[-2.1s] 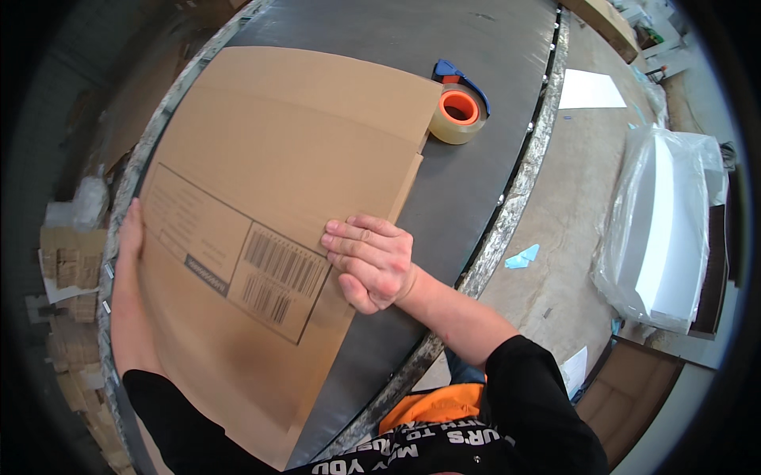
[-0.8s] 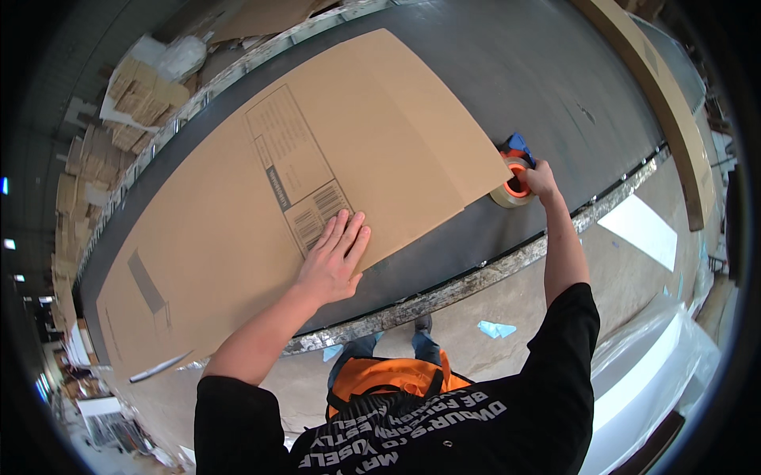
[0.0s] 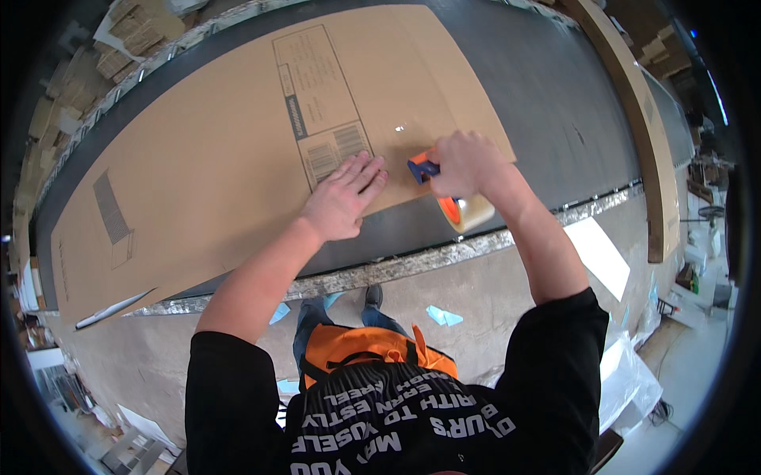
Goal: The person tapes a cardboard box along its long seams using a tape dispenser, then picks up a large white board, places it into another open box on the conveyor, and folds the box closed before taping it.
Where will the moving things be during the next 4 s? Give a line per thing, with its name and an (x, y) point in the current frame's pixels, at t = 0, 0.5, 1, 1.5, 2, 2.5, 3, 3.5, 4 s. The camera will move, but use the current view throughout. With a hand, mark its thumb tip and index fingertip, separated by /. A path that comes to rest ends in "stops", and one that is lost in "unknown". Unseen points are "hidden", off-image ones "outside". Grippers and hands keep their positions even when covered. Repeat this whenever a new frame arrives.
large flat brown cardboard box: (256, 154) (256, 154) (256, 154) (256, 154) (256, 154) (242, 146) (226, 161) (229, 152) (211, 157)
blue and orange tape dispenser: (452, 194) (450, 196) (508, 182) (435, 49) (388, 164) (336, 200) stops
left hand: (358, 218)/(382, 174) (365, 216)/(389, 171) (365, 213)/(388, 168) (384, 216)/(406, 171) (393, 241)/(393, 203) (159, 299)/(135, 300) (161, 294)/(140, 293) (159, 291)/(144, 290) (162, 289)/(150, 287)
right hand: (451, 183)/(448, 171) (435, 223)/(440, 210) (474, 195)/(484, 155) (442, 62)/(451, 34) (429, 127)/(433, 105) (334, 223)/(374, 210) (324, 217)/(375, 198) (328, 217)/(384, 192) (333, 209)/(394, 182)

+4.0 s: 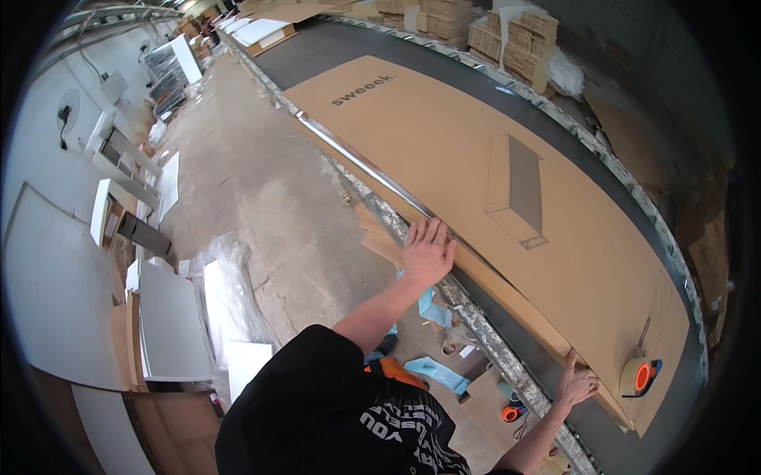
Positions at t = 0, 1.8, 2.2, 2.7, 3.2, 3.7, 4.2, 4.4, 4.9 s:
large flat brown cardboard box: (505, 208) (492, 207) (486, 217) (499, 230) (529, 249) (555, 268) (568, 272) (575, 282) (533, 258)
left hand: (453, 242)/(442, 224) (398, 229)/(412, 214) (408, 229)/(419, 224) (399, 218)/(402, 207) (417, 265)/(430, 244) (466, 281)/(516, 258) (491, 314)/(539, 282) (546, 370)/(595, 346) (555, 371)/(592, 356)
right hand: (572, 353)/(600, 374) (485, 290)/(503, 279) (450, 274)/(457, 266) (477, 300)/(504, 286) (495, 305)/(520, 299) (572, 370)/(589, 370) (602, 381)/(607, 382) (603, 380)/(607, 382) (641, 419)/(649, 425)

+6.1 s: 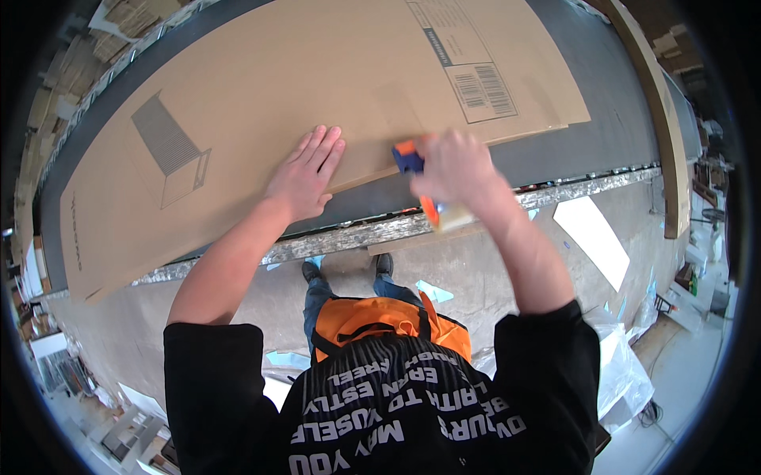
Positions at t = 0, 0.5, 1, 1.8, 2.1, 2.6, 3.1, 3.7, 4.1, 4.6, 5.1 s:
large flat brown cardboard box: (291, 107) (291, 107) (291, 107) (291, 107) (114, 213) (109, 214) (98, 236) (141, 193) (92, 219) (134, 196) (221, 142)
blue and orange tape dispenser: (428, 184) (433, 172) (390, 99) (294, 66) stops
left hand: (329, 194)/(343, 139) (337, 197)/(354, 142) (362, 189)/(382, 137) (163, 277)/(139, 279) (145, 270)/(121, 270) (148, 287)/(131, 284) (111, 274)/(107, 267) (110, 277)/(110, 271) (115, 282)/(119, 279) (116, 271)/(113, 269) (170, 262)/(152, 225)
right hand: (435, 179)/(435, 160) (417, 213)/(423, 199) (402, 106)/(404, 58) (208, 247)/(177, 224) (165, 263)/(135, 250) (155, 258)/(142, 247) (118, 182)/(119, 156) (104, 118)/(120, 92) (125, 251)/(121, 220) (192, 255)/(187, 235) (224, 254)/(218, 237)

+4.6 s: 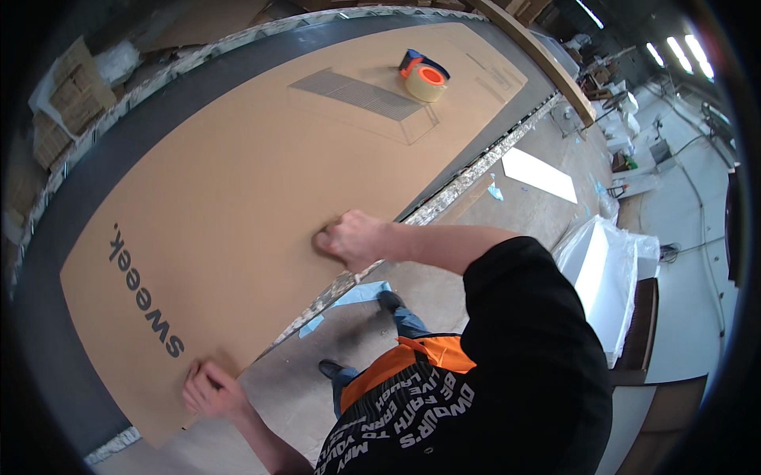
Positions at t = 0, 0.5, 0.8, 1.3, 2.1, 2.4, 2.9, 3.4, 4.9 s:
large flat brown cardboard box: (285, 184) (349, 135) (374, 130) (375, 129) (383, 128) (388, 123) stops
blue and orange tape dispenser: (424, 76) (424, 76) (424, 76) (424, 76) (424, 76) (424, 76) (424, 76) (441, 77) (464, 183)
left hand: (216, 360)/(205, 362) (303, 301)/(278, 248) (314, 308)/(288, 253) (387, 233)/(380, 182) (392, 230)/(387, 182) (393, 224)/(386, 175) (402, 218)/(393, 173) (405, 209)/(400, 166) (419, 201)/(412, 154)
right hand: (348, 260)/(332, 241) (388, 236)/(374, 222) (440, 176)/(438, 171) (448, 132)/(451, 125) (454, 186)/(469, 189) (449, 176)/(459, 177) (455, 61)/(442, 56) (443, 78)/(431, 69) (481, 190)/(476, 181)

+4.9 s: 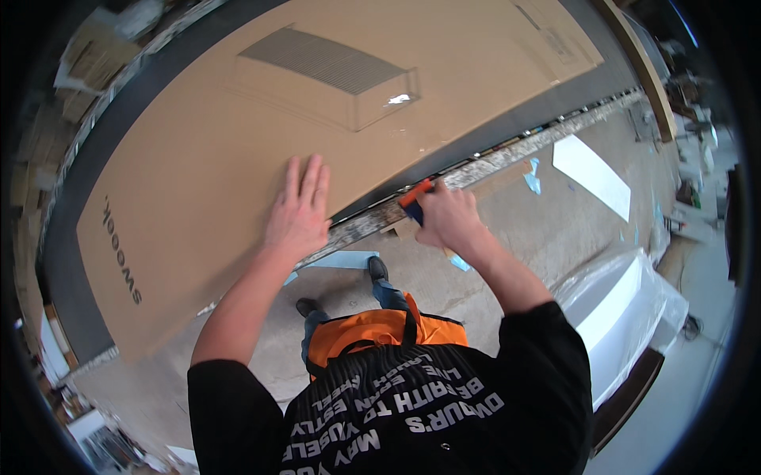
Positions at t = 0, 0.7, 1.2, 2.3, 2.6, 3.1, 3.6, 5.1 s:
large flat brown cardboard box: (315, 125) (200, 204) (192, 211) (201, 227) (205, 220) (218, 216) (344, 96) (344, 96)
blue and orange tape dispenser: (419, 204) (309, 145) (357, 138) (357, 138) (357, 138) (357, 138) (355, 132) (308, 350)
left hand: (329, 223)/(325, 168) (190, 312)/(168, 300) (181, 311)/(177, 304) (205, 318)/(191, 313) (208, 323)/(173, 288) (211, 320)/(179, 284) (215, 313)/(183, 280) (230, 330)/(220, 309)
right hand: (428, 227)/(431, 209) (305, 158)/(303, 123) (182, 118)/(175, 91) (267, 285)/(259, 281) (259, 286)/(256, 281) (276, 334)/(280, 328) (353, 135)/(350, 112) (327, 366)/(290, 354)

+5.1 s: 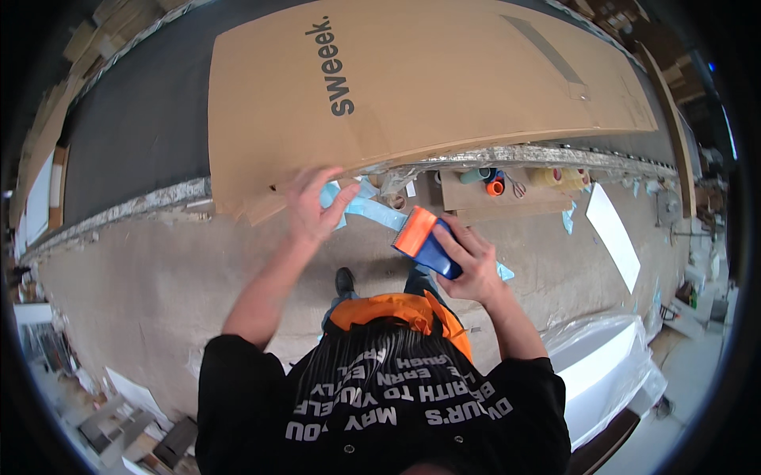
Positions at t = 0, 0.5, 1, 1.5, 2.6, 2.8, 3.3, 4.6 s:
blue and orange tape dispenser: (430, 242) (433, 224) (491, 156) (481, 152) (569, 135) (595, 139) (626, 136) (654, 140)
left hand: (356, 190)/(343, 171) (385, 211)/(393, 212) (286, 195)/(276, 193) (360, 186)/(334, 152) (531, 141)/(532, 115) (524, 142)/(534, 116) (569, 141)/(569, 108) (643, 135)/(643, 120)
right hand: (442, 268)/(432, 226) (477, 238)/(442, 224) (520, 170)/(491, 159) (503, 164)/(482, 154) (573, 152)/(569, 139) (602, 157)/(594, 140) (629, 145)/(623, 136) (655, 143)/(652, 138)

